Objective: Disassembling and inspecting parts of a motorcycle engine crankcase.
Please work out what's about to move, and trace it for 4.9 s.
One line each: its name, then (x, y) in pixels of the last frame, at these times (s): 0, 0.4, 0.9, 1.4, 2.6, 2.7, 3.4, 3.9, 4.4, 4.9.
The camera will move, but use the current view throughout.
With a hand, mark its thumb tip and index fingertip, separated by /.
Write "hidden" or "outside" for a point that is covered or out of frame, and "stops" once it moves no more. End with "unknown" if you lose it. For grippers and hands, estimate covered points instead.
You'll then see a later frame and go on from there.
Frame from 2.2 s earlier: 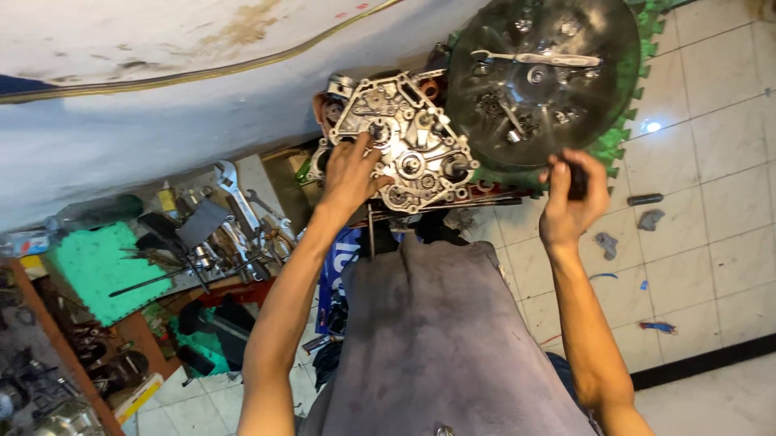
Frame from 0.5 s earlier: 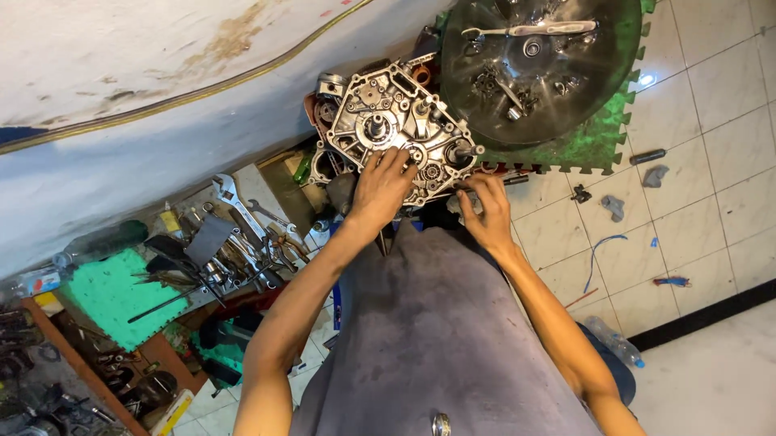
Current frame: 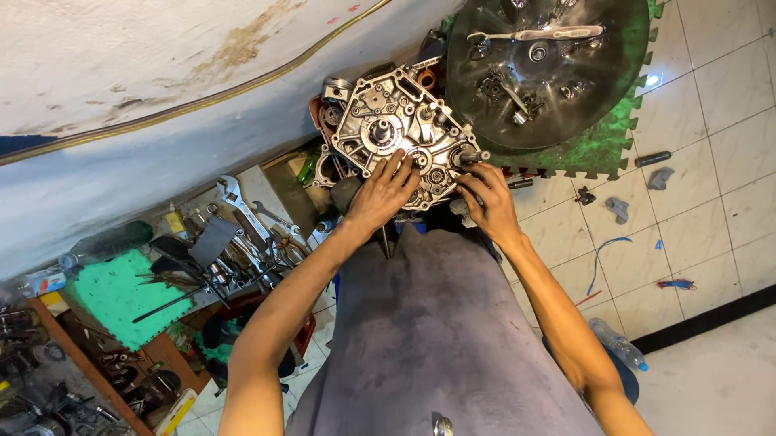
left hand: (391, 185)/(412, 168) (395, 189)/(414, 177) (412, 191)/(422, 179) (417, 190)/(413, 176) (403, 195)/(412, 181) (410, 191)/(411, 179) (417, 188)/(413, 176) (406, 191)/(413, 176) (414, 193)/(403, 168) (394, 179)/(378, 164)
right hand: (461, 188)/(459, 176) (470, 201)/(451, 179) (463, 190)/(444, 179) (474, 200)/(464, 181) (455, 196)/(454, 183) (456, 196)/(455, 183) (428, 200)/(434, 181) (440, 197)/(433, 178) (431, 204)/(433, 194) (447, 199)/(447, 192)

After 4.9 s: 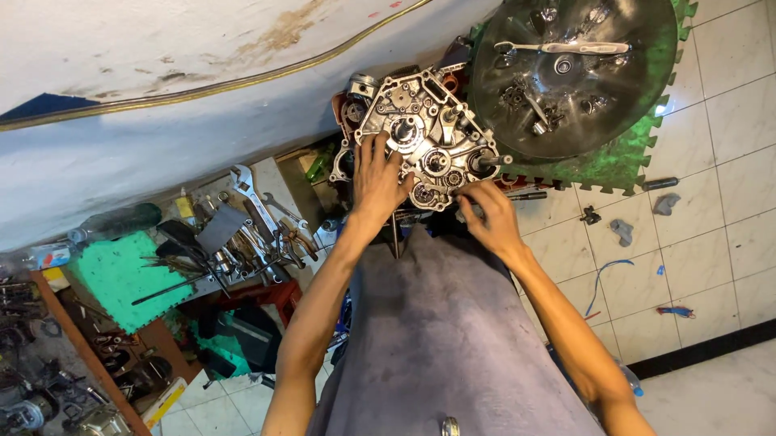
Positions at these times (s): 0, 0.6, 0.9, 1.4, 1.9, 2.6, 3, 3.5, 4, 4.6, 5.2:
left hand: (410, 175)/(396, 158) (411, 176)/(391, 159) (407, 173)/(391, 158) (409, 174)/(392, 152) (411, 174)/(393, 159) (415, 172)/(399, 154) (418, 171)/(401, 144) (417, 170)/(402, 144) (417, 174)/(407, 147) (415, 190)/(431, 177) (425, 183)/(423, 173)
right hand: (463, 197)/(463, 191) (461, 210)/(458, 202) (500, 105)/(503, 90) (453, 116)/(449, 102) (456, 116)/(452, 107) (454, 114)/(451, 103) (455, 116)/(451, 104) (458, 116)/(454, 102) (456, 117)/(453, 103) (473, 187)/(474, 178) (437, 189)/(446, 180)

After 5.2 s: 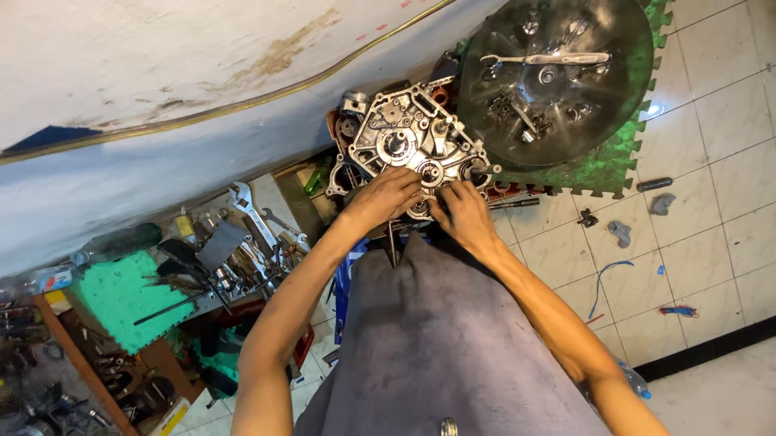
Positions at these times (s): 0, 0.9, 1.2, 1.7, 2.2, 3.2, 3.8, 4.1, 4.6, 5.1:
gear shift shaft with lever arm and spring: (439, 133) (439, 133) (439, 133) (439, 133) (439, 133) (438, 145) (441, 146) (438, 142) (443, 137) (478, 113)
left hand: (420, 197)/(418, 188) (403, 191)/(416, 176) (399, 197)/(417, 183) (397, 195)/(413, 183) (390, 201)/(416, 170) (410, 183)/(405, 172) (417, 185)/(410, 172) (414, 185)/(407, 175) (419, 179)/(408, 169) (359, 135)/(415, 130)
right hand: (433, 202)/(441, 194) (432, 201)/(442, 197) (432, 202)/(442, 197) (432, 205)/(439, 195) (475, 194)/(476, 190) (449, 136)/(444, 124) (451, 133)/(444, 122) (450, 134)/(445, 123) (462, 116)/(455, 101) (503, 77)/(506, 71)

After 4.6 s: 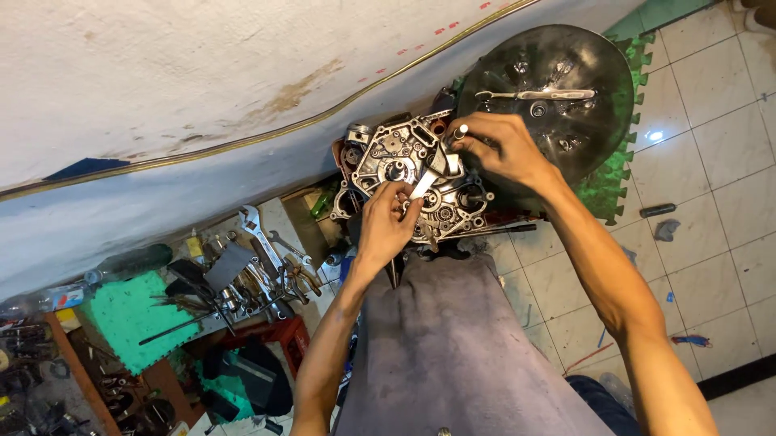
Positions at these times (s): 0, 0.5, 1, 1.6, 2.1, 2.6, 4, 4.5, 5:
gear shift shaft with lever arm and spring: (441, 160) (472, 139) (440, 201) (431, 212) (445, 221) (444, 231) (452, 225) (460, 245) (470, 205)
left hand: (419, 199)/(409, 190) (364, 160)/(415, 154) (429, 163)/(437, 159) (406, 177)/(412, 169) (432, 228)/(425, 199) (429, 225)/(435, 204) (405, 203)/(426, 190) (439, 235)/(448, 207) (440, 235)/(448, 184)
right hand: (459, 141)/(452, 128) (493, 108)/(496, 102) (454, 162)/(435, 165) (498, 177)/(465, 187) (451, 243)/(454, 199) (470, 251)/(463, 222) (449, 243)/(474, 204) (448, 262)/(476, 227) (478, 206)/(475, 183)

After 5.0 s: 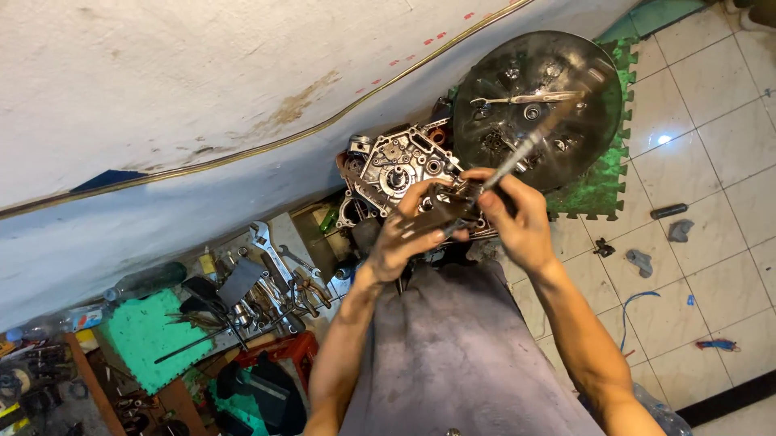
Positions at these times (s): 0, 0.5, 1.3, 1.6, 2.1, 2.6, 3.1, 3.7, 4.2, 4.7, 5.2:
gear shift shaft with lever arm and spring: (468, 197) (465, 201) (468, 230) (472, 232) (476, 211) (474, 213) (471, 188) (445, 212) (434, 218) (432, 249) (435, 246)
left hand: (441, 227)/(446, 180) (431, 229)/(433, 179) (455, 264)/(430, 207) (470, 266)/(435, 223) (430, 227)/(434, 195) (433, 242)/(439, 221) (463, 237)/(455, 214) (444, 223)/(434, 199) (441, 219)/(417, 212) (434, 254)/(412, 234) (435, 251)/(411, 230)
right hand: (476, 198)/(472, 178) (470, 197)/(454, 182) (464, 235)/(457, 214) (463, 228)/(462, 218) (469, 177)/(470, 192) (477, 168)/(454, 191) (472, 216)/(485, 170) (461, 230)/(471, 184) (456, 230)/(471, 196) (457, 265)/(481, 236) (454, 264)/(456, 236)

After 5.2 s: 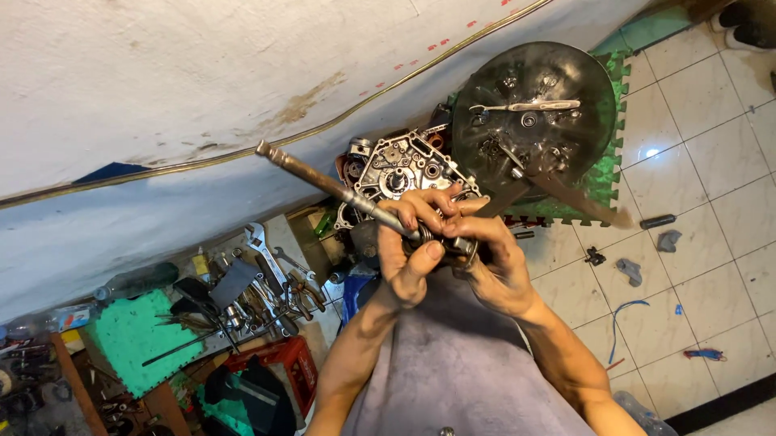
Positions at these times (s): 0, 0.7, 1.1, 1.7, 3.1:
gear shift shaft with lever arm and spring: (436, 240) (447, 234) (439, 229) (439, 229) (426, 258)
left hand: (438, 244)/(413, 223) (458, 262)/(375, 219) (449, 232)/(437, 221) (447, 235)/(434, 222) (428, 271)/(402, 241)
right hand: (455, 258)/(457, 231) (475, 261)/(488, 229) (464, 255)/(473, 224) (470, 249)/(472, 223) (458, 282)/(436, 237)

